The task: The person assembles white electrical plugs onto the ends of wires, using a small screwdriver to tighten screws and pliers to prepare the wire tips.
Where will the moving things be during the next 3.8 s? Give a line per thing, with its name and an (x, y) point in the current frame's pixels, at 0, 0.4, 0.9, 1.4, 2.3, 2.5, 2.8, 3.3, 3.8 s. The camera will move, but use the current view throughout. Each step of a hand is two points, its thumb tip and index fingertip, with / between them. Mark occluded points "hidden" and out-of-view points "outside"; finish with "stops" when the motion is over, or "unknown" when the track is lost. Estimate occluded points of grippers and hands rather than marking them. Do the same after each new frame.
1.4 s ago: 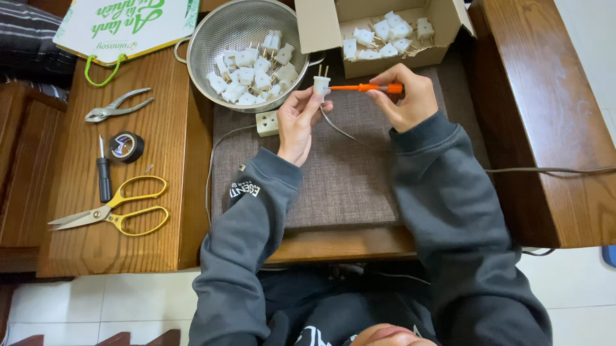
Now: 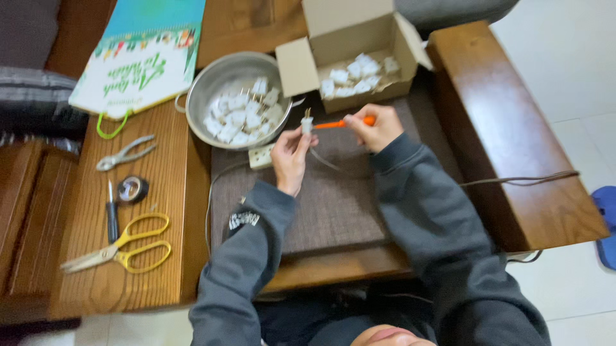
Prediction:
orange screwdriver: (346, 123) (343, 127) (342, 129) (344, 128) (345, 127) (345, 127) (345, 126) (342, 121) (339, 113)
white two-pin plug: (307, 125) (305, 128) (305, 127) (304, 126) (306, 127) (305, 126) (305, 124) (300, 125) (301, 136)
grey-brown electrical cord: (481, 182) (483, 184) (485, 183) (479, 182) (479, 182) (479, 182) (480, 181) (477, 181) (461, 182)
left hand: (310, 135)/(305, 129) (307, 137)/(302, 133) (307, 138)/(301, 133) (307, 133)/(303, 129) (308, 137)/(303, 133) (307, 136)/(302, 132) (309, 135)/(302, 130) (306, 133)/(287, 110) (315, 141)/(297, 131)
right hand: (346, 118)/(350, 124) (343, 122)/(347, 129) (343, 121)/(347, 132) (344, 125)/(346, 127) (346, 123)/(347, 129) (346, 122)/(347, 129) (347, 121)/(347, 126) (351, 128)/(349, 116) (310, 205)/(311, 205)

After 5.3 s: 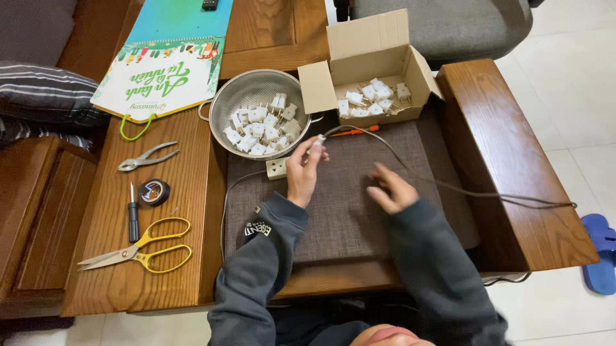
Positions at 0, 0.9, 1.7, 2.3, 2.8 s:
white two-pin plug: (318, 142) (323, 146) (343, 161) (335, 152) (342, 155)
grey-brown electrical cord: (467, 192) (471, 152) (468, 181) (468, 171) (474, 172)
left hand: (319, 146)/(319, 137) (325, 150)/(324, 140) (346, 165)/(345, 155) (338, 156)/(336, 146) (313, 169)/(314, 162)
right hand: (367, 191)/(375, 164) (438, 147)/(438, 168) (364, 151)/(363, 169) (345, 145)/(340, 153) (347, 144)/(344, 142)

